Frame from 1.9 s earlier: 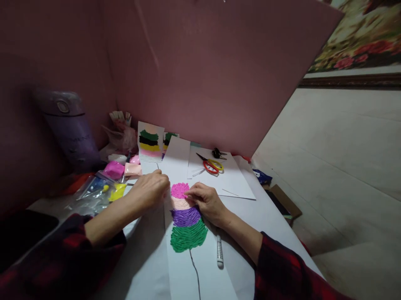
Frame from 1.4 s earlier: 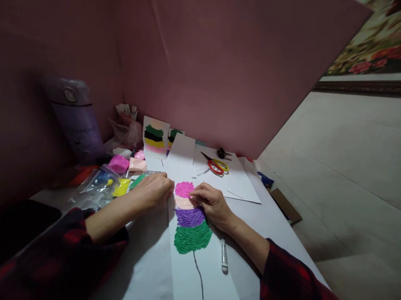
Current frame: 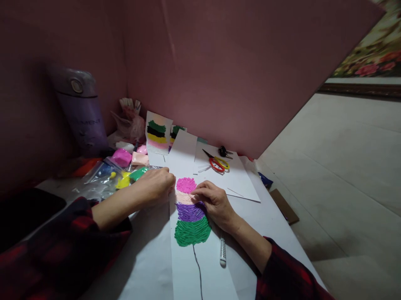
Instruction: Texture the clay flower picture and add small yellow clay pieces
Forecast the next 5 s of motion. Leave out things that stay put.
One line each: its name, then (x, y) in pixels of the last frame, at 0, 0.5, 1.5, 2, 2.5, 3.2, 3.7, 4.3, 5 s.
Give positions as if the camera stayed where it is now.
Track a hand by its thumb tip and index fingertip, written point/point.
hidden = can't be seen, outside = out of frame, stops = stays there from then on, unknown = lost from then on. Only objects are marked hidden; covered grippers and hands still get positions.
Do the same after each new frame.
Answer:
thin toothpick: (191, 197) (191, 195) (191, 196) (191, 199) (191, 201) (192, 203) (192, 204) (194, 208) (194, 214)
right hand: (195, 196)/(189, 196) (195, 195)/(188, 193) (195, 196)/(188, 196) (194, 198)/(188, 198) (195, 199)/(188, 199) (198, 200)/(190, 203) (198, 202)/(190, 205) (199, 204)/(192, 209) (200, 209)/(191, 214)

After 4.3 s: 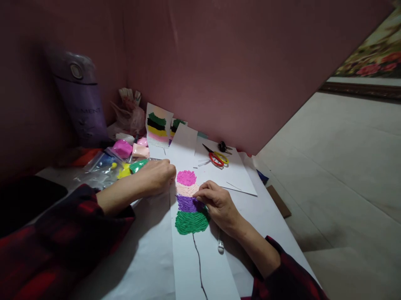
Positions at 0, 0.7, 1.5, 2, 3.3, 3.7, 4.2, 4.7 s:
thin toothpick: (194, 199) (194, 205) (195, 211) (196, 214) (196, 219) (196, 227) (196, 232) (195, 237)
right hand: (199, 196)/(192, 200) (200, 200)/(191, 205) (201, 207)/(193, 214) (203, 210)/(194, 216) (205, 219)/(193, 219) (203, 230)/(192, 223) (202, 236)/(192, 229) (203, 240)/(192, 235)

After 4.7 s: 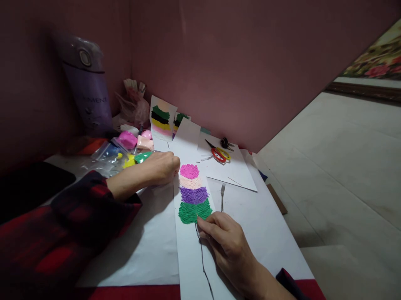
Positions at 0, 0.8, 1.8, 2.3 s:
thin toothpick: (197, 226) (197, 233) (214, 201) (197, 175)
left hand: (173, 169)/(172, 174) (174, 169)/(172, 174) (173, 169)/(172, 175) (181, 166)/(170, 176)
right hand: (206, 229)/(195, 223) (207, 238)/(194, 230) (223, 200)/(215, 204) (200, 169)/(198, 174)

